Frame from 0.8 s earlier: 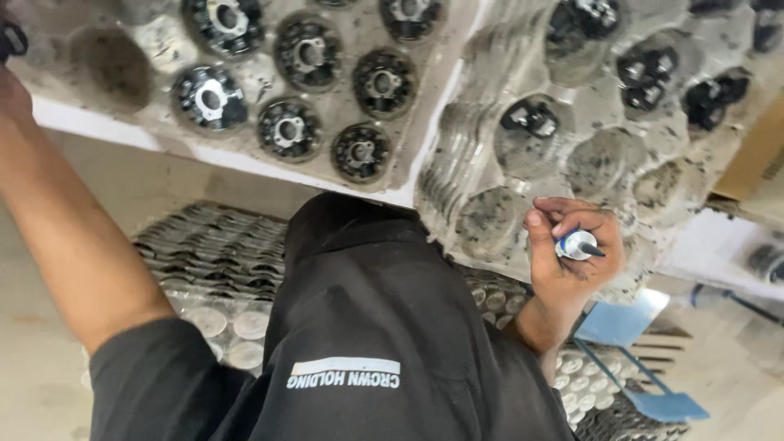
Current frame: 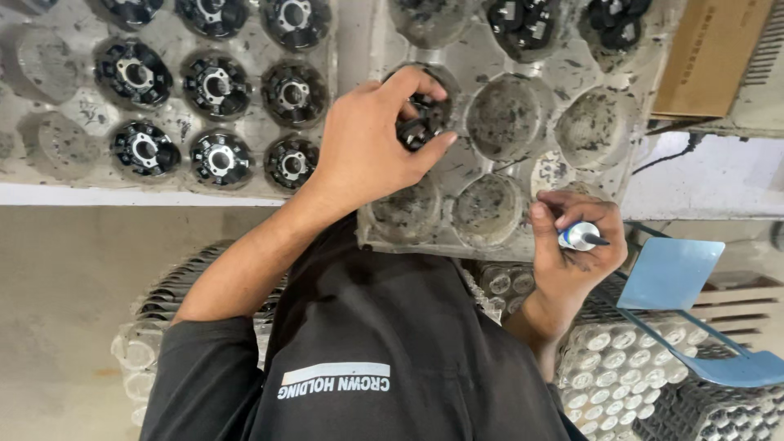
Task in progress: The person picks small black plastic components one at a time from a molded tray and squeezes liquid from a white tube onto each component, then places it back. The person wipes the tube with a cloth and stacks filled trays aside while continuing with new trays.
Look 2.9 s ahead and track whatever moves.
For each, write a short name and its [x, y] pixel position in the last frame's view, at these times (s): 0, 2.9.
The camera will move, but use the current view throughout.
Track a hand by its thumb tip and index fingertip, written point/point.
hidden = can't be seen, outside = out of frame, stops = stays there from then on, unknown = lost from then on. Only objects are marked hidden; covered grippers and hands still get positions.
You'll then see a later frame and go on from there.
white glue tube with black nozzle: [581, 238] [543, 263]
small black plastic component: [419, 120] [498, 114]
left hand: [446, 140]/[431, 100] [142, 9]/outside
right hand: [536, 203]/[562, 223] [502, 218]/[529, 239]

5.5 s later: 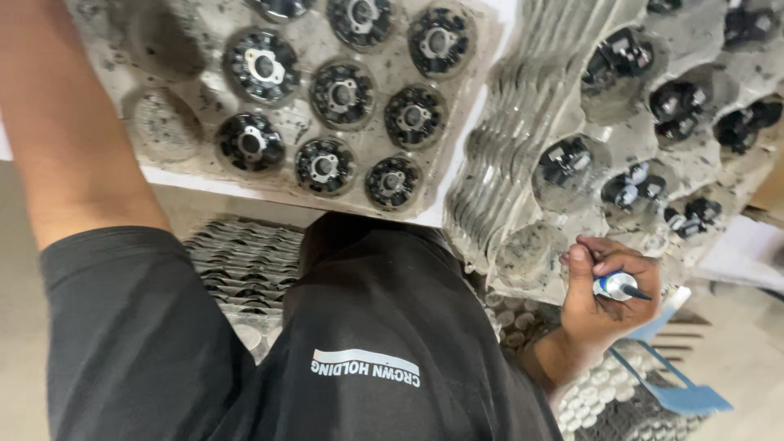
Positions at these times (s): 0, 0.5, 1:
white glue tube with black nozzle: [617, 287] [657, 338] [698, 349]
right hand: [578, 246]/[598, 268] [622, 290]/[638, 313] [663, 303]/[690, 328]

